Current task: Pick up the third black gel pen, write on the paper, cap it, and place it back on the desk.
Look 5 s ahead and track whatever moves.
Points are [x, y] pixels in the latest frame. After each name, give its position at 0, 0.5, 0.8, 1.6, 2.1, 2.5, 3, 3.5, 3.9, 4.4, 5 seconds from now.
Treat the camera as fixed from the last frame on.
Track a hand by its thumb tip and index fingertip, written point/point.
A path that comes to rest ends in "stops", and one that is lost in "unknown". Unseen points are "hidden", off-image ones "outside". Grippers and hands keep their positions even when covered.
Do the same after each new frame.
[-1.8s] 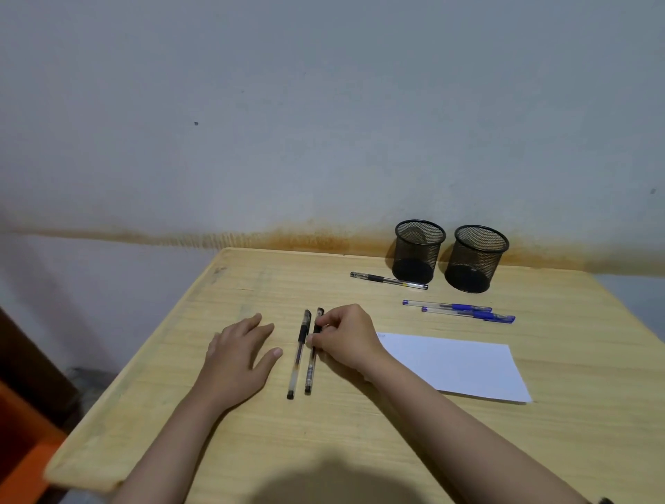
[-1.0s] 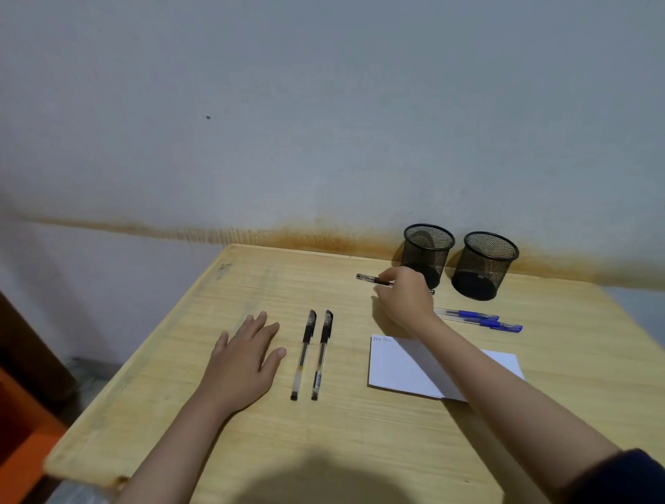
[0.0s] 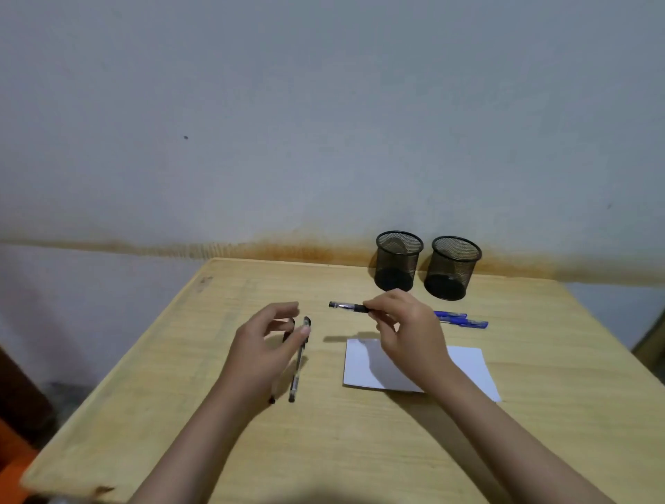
black gel pen: [374, 310] [415, 310] [430, 340] [443, 345] [437, 344] [443, 327] [414, 320] [409, 327] [410, 327] [411, 327] [415, 327]
black pen cap: hidden hidden hidden [251, 314] [254, 343] stops
left hand: [307, 328]/[302, 307] [371, 332]/[378, 321] [367, 341]/[377, 332] [244, 317]/[251, 312] [251, 347]/[258, 331] [332, 358]/[334, 334] [371, 385]/[369, 361] [373, 389]/[371, 360] stops
right hand: [374, 312]/[364, 302] [403, 335]/[406, 337] [387, 334]/[389, 333] [401, 327]/[405, 333] [396, 330]/[400, 334] [410, 317]/[411, 322] [386, 323]/[388, 327] [381, 325]/[393, 335] [383, 329]/[391, 333] [385, 330]/[393, 336] [389, 330]/[398, 334]

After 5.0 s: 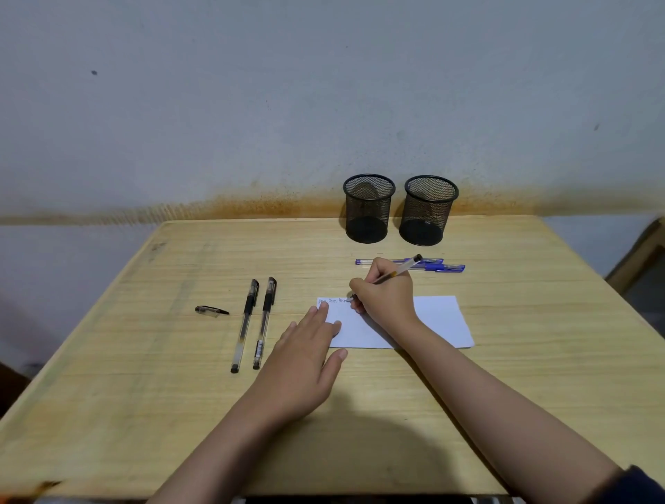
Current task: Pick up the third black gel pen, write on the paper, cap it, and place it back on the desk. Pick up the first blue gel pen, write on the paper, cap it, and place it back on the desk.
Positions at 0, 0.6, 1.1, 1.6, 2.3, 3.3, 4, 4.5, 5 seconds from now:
black gel pen: [386, 277] [389, 270] [363, 275] [347, 288] [322, 324] [272, 326] [279, 329] stops
blue gel pen: [425, 267] [425, 267] [425, 267] [425, 267] [425, 267] [425, 267] [414, 266] [415, 265] [385, 236]
black pen cap: [212, 310] [212, 310] [219, 302] [292, 291] hidden hidden hidden hidden hidden
left hand: [342, 348]/[342, 319] [227, 306]/[233, 285] [223, 307]/[227, 299] [288, 298]/[294, 284] [283, 289]/[297, 276] [230, 324]/[220, 292] [228, 324]/[220, 293] [229, 324]/[219, 293] [258, 293]/[252, 267]
right hand: [360, 283]/[368, 287] [353, 261]/[359, 272] [339, 272]/[334, 276] [321, 284]/[323, 286] [316, 306]/[303, 294] [271, 308]/[288, 308] [405, 263]/[405, 258] [409, 264]/[406, 264] [387, 224]/[384, 219]

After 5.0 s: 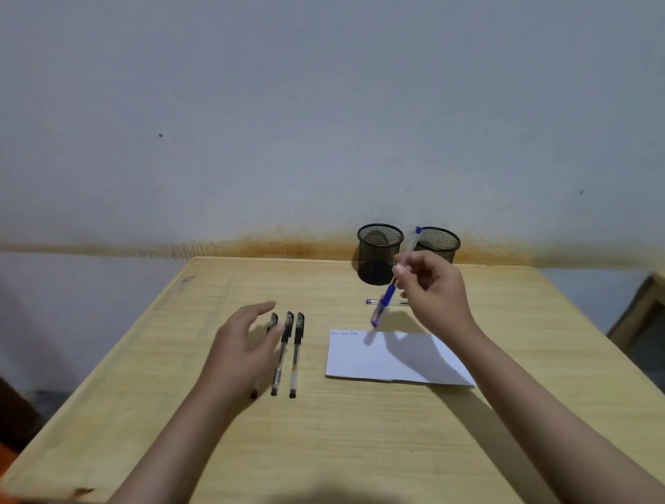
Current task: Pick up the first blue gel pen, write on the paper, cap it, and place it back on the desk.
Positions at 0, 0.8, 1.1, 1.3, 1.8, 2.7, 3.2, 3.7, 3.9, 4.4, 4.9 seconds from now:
blue gel pen: [396, 277] [427, 316] [484, 308] [470, 315] [460, 310] [402, 316] [398, 315] [399, 316] [400, 316] [404, 316] [421, 312]
blue pen cap: hidden hidden [325, 298] [342, 303] [345, 313] stops
left hand: [282, 323]/[278, 300] [372, 315]/[376, 308] [312, 299]/[319, 289] [335, 304]/[338, 296] [341, 308]/[342, 294] [370, 378]/[372, 344] [370, 377]/[371, 344] [371, 377]/[373, 344] [370, 377]/[373, 345] [372, 378]/[373, 348] [362, 328]/[358, 336]
right hand: [398, 268]/[395, 264] [390, 309]/[396, 317] [440, 293]/[448, 304] [426, 304]/[433, 314] [416, 305]/[423, 313] [373, 316]/[384, 323] [369, 322]/[380, 324] [371, 320]/[382, 324] [372, 321]/[383, 325] [376, 321]/[387, 325] [382, 293]/[394, 310]

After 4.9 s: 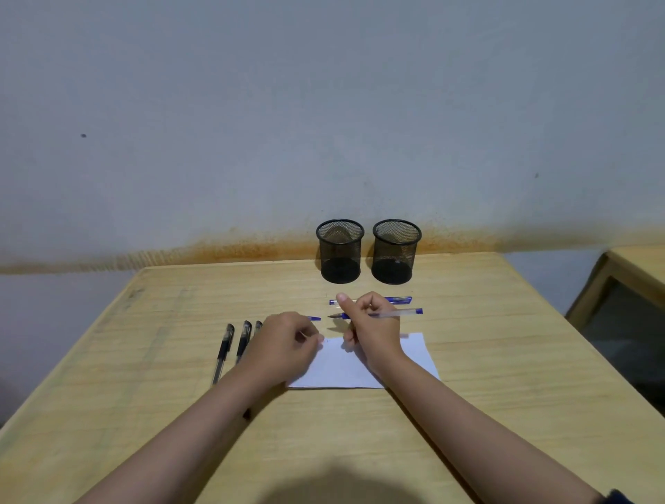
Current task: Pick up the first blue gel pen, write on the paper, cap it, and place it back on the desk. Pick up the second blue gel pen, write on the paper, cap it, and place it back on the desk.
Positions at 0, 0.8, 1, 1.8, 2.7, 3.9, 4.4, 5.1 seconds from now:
blue gel pen: [376, 314] [398, 307] [405, 308] [424, 357] [452, 368] stops
blue gel pen: [371, 300] [371, 300] [371, 300] [371, 300] [371, 300] [433, 294] [444, 327] [458, 328]
blue pen cap: [310, 318] [342, 301] [345, 299] hidden hidden hidden hidden hidden
left hand: [321, 333]/[319, 341] [336, 306]/[344, 299] [339, 303]/[348, 295] [372, 315]/[389, 309] [389, 381]/[392, 354] [393, 355]/[376, 332] [386, 328]/[389, 316] [301, 308]/[306, 300]
right hand: [340, 294]/[354, 311] [374, 298]/[378, 306] [383, 298]/[385, 305] [407, 345]/[403, 335] [439, 354]/[440, 358] [408, 296]/[414, 297] [409, 320]/[409, 325] [417, 317]/[419, 320]

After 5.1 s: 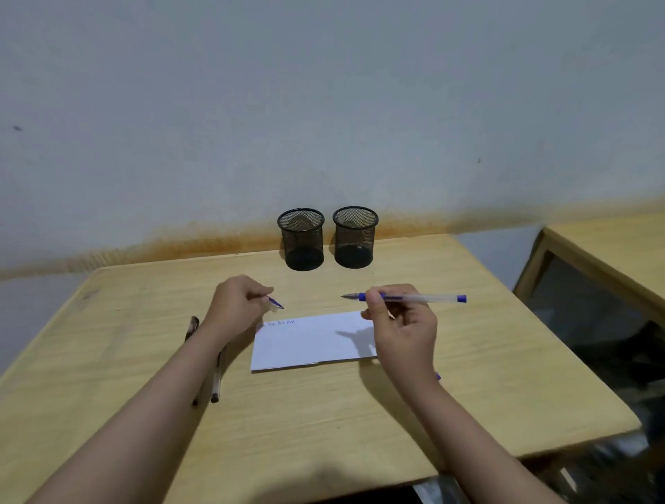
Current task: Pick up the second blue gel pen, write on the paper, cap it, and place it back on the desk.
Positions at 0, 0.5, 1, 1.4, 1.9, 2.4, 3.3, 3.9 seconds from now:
blue gel pen: [404, 297] [382, 291] [336, 295] [330, 298] [326, 297] [328, 298] [333, 298] [335, 286]
left hand: [266, 297]/[270, 289] [272, 303]/[273, 298] [298, 356]/[306, 347] [299, 360]/[309, 341] [302, 362]/[309, 340] [304, 361]/[309, 340] [305, 361]/[310, 340] [273, 302]/[277, 289]
right hand: [370, 292]/[372, 294] [353, 291]/[354, 296] [304, 300]/[315, 303] [305, 306]/[313, 307] [302, 310]/[311, 309] [305, 307]/[313, 308] [313, 306]/[320, 308] [311, 282]/[309, 289]

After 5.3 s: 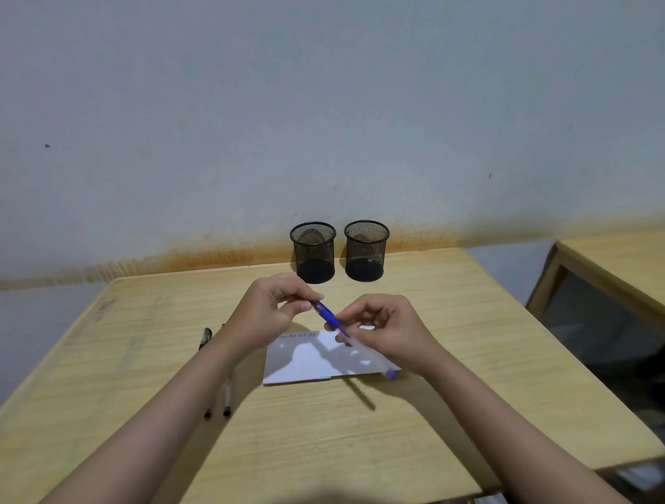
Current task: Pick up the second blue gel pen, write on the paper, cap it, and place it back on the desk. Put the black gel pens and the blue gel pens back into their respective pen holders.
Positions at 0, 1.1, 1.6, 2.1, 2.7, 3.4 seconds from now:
black gel pen with label: [216, 367] [216, 367] [214, 369] [219, 342] [297, 170] [314, 198]
black gel pen: [228, 393] [228, 393] [214, 379] [217, 350] [305, 155] [320, 182]
black gel pen: [205, 341] [205, 341] [213, 365] [217, 339] [290, 182] [306, 201]
blue gel pen: [424, 355] [424, 355] [425, 357] [423, 332] [387, 188] [362, 221]
blue gel pen: [350, 337] [430, 351] [431, 351] [430, 328] [394, 190] [368, 222]
left hand: [309, 305]/[323, 298] [243, 355]/[204, 352] [230, 356]/[226, 361] [233, 329]/[242, 329] [301, 180]/[307, 168] [318, 200]/[320, 195]
right hand: [343, 332]/[338, 320] [419, 332]/[424, 340] [411, 345]/[418, 345] [412, 314]/[416, 314] [386, 181]/[393, 176] [359, 219]/[367, 183]

